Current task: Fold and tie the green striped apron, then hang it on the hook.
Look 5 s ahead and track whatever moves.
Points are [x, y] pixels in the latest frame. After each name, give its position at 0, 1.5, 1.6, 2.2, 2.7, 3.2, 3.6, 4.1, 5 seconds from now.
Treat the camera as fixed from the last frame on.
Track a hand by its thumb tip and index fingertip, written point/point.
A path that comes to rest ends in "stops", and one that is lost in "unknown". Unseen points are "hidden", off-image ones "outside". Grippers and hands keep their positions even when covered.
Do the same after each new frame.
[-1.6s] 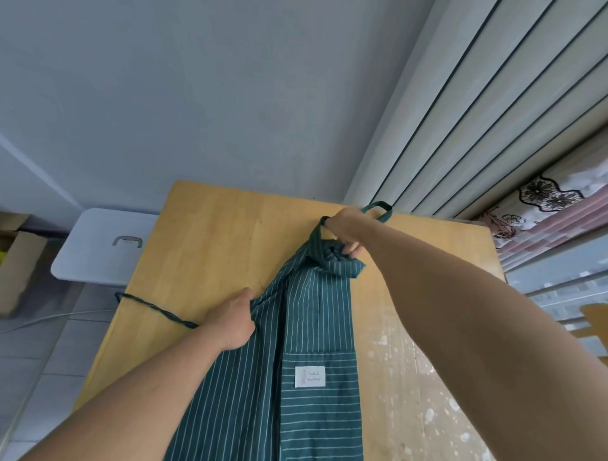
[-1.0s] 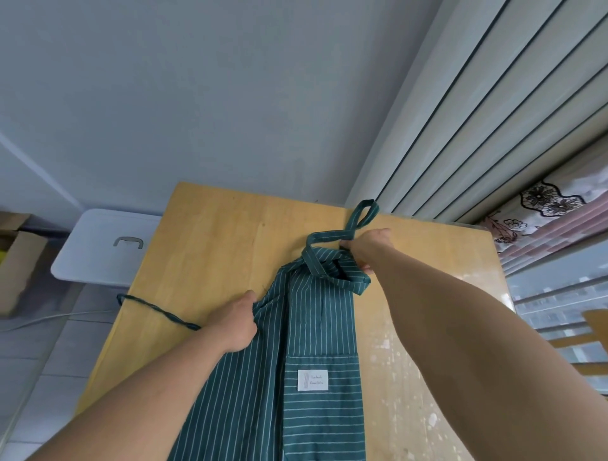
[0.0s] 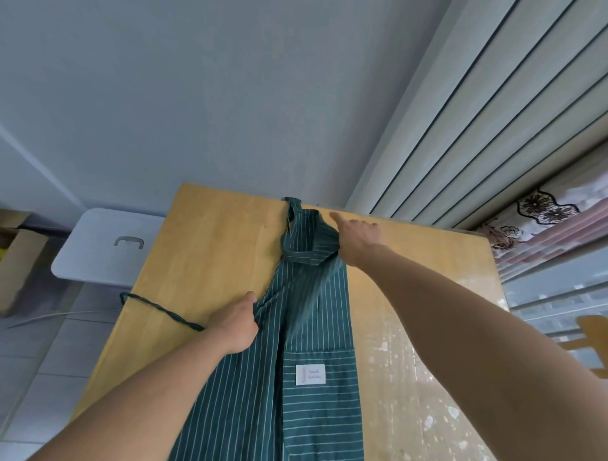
green striped apron: [283, 361] [248, 400] [273, 414] outside outside outside outside outside outside
left hand: [246, 316]/[253, 301] [224, 373]/[215, 339] [236, 393]/[227, 347] outside/[346, 412] outside/[311, 437] [265, 437]/[244, 413] [229, 457]/[223, 458] outside/[296, 439] outside
right hand: [350, 242]/[331, 212] [312, 400]/[330, 406] [345, 406]/[356, 413] outside outside outside outside outside outside

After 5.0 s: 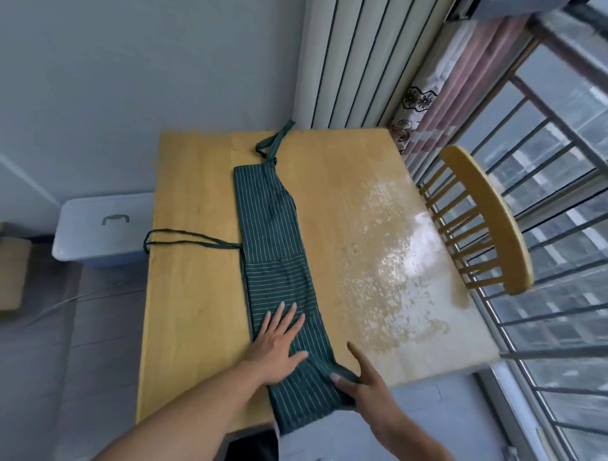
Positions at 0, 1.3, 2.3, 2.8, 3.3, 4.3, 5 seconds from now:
green striped apron: [283, 295] [291, 312] [281, 296] [279, 291] [281, 288] [282, 284] [284, 282]
left hand: [307, 344]/[300, 309] [278, 290]/[271, 279] [252, 249]/[235, 247] [289, 304]/[279, 307] [271, 291]/[267, 288] [266, 311]/[269, 280] [266, 274]/[254, 286]
right hand: [325, 378]/[337, 351] [308, 240]/[314, 249] [286, 309]/[284, 271] [308, 341]/[290, 323] [293, 264]/[299, 264] [291, 327]/[278, 293] [302, 284]/[307, 277]

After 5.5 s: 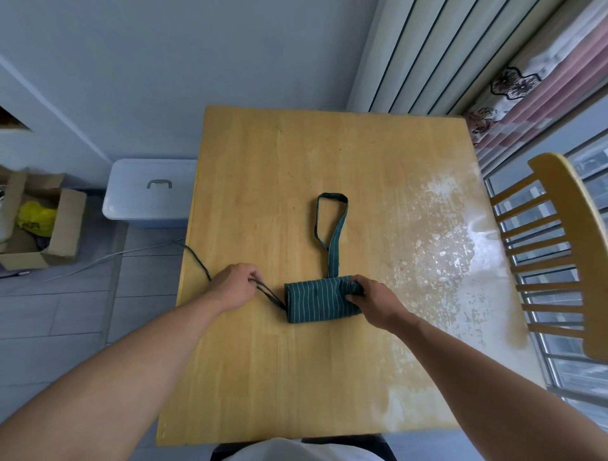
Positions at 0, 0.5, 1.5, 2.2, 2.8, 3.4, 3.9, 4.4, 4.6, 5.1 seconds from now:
green striped apron: [322, 299] [322, 299] [337, 310] [398, 319] [538, 354] [580, 301] [540, 260] [515, 228] [537, 227] outside
left hand: [250, 284]/[262, 284] [290, 285]/[281, 264] [335, 317]/[334, 303] [402, 327]/[398, 301] [543, 355]/[550, 309] [574, 329]/[530, 233] [567, 296]/[538, 248] [528, 266]/[497, 203] [549, 232]/[546, 218] outside
right hand: [350, 294]/[345, 286] [347, 291]/[348, 289] [345, 276]/[351, 264] [436, 272]/[429, 266] [568, 350]/[563, 300] [596, 338]/outside [571, 254]/[548, 231] [553, 265]/[547, 225] [570, 269]/[567, 220] [539, 360]/[522, 388]

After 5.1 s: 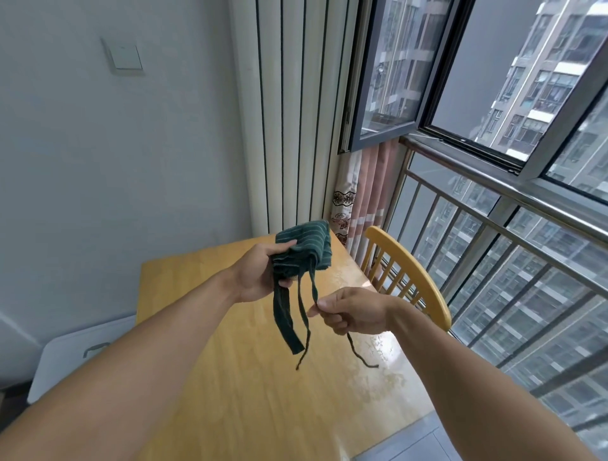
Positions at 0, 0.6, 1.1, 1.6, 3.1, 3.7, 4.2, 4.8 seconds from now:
green striped apron: [303, 249] [295, 284] [283, 265] [290, 256] [304, 261] [279, 265] [291, 324] [290, 381]
left hand: [301, 246]/[312, 255] [292, 272]/[293, 282] [291, 255]/[284, 265] [294, 250]/[295, 256] [303, 257]/[313, 255] [282, 259]/[280, 258] [292, 315]/[275, 315] [289, 381]/[275, 371]
right hand: [315, 303]/[315, 319] [304, 258]/[308, 267] [291, 277]/[291, 274] [290, 298]/[289, 292] [308, 278]/[307, 284] [285, 280]/[294, 284] [299, 331]/[311, 331] [311, 381]/[308, 378]

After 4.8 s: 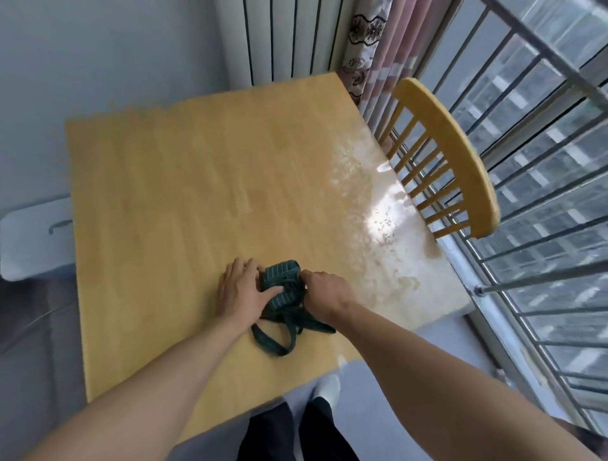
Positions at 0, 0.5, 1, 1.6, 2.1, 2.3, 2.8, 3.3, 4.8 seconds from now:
green striped apron: [282, 287] [292, 287] [292, 285] [292, 291] [289, 287] [286, 288] [283, 289] [284, 294] [298, 299]
left hand: [281, 287]/[264, 276] [287, 259]/[282, 264] [279, 243]/[291, 267] [295, 261]/[295, 274] [283, 263]/[296, 266] [277, 261]/[287, 272] [273, 263]/[280, 274] [277, 276]/[278, 283] [285, 289]/[284, 301]
right hand: [309, 288]/[305, 284] [333, 299]/[313, 293] [310, 287]/[308, 284] [296, 278]/[290, 274] [290, 271]/[286, 271] [292, 268]/[284, 265] [290, 280]/[290, 282] [286, 284]/[294, 281] [323, 256]/[327, 274]

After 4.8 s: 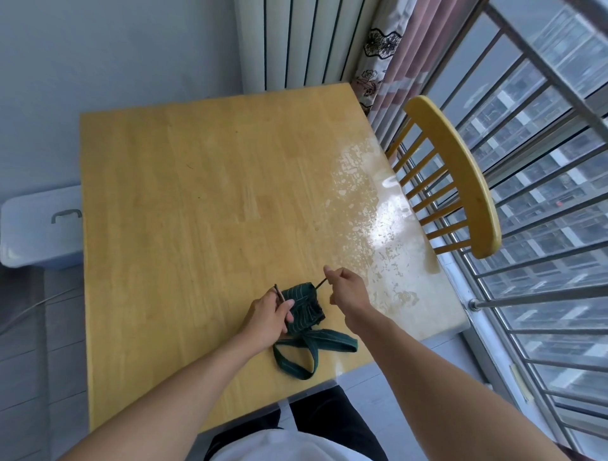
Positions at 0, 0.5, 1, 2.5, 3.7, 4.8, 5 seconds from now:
left hand: [289, 298]/[287, 309] [301, 290]/[300, 296] [309, 290]/[314, 306] [298, 309]/[297, 290] [298, 308]/[306, 313] [286, 312]/[293, 319] [294, 306]/[297, 316]
right hand: [328, 267]/[330, 286] [314, 280]/[321, 284] [302, 268]/[306, 254] [304, 313]/[300, 302] [311, 306]/[303, 298] [322, 291]/[323, 294] [317, 289]/[319, 292]

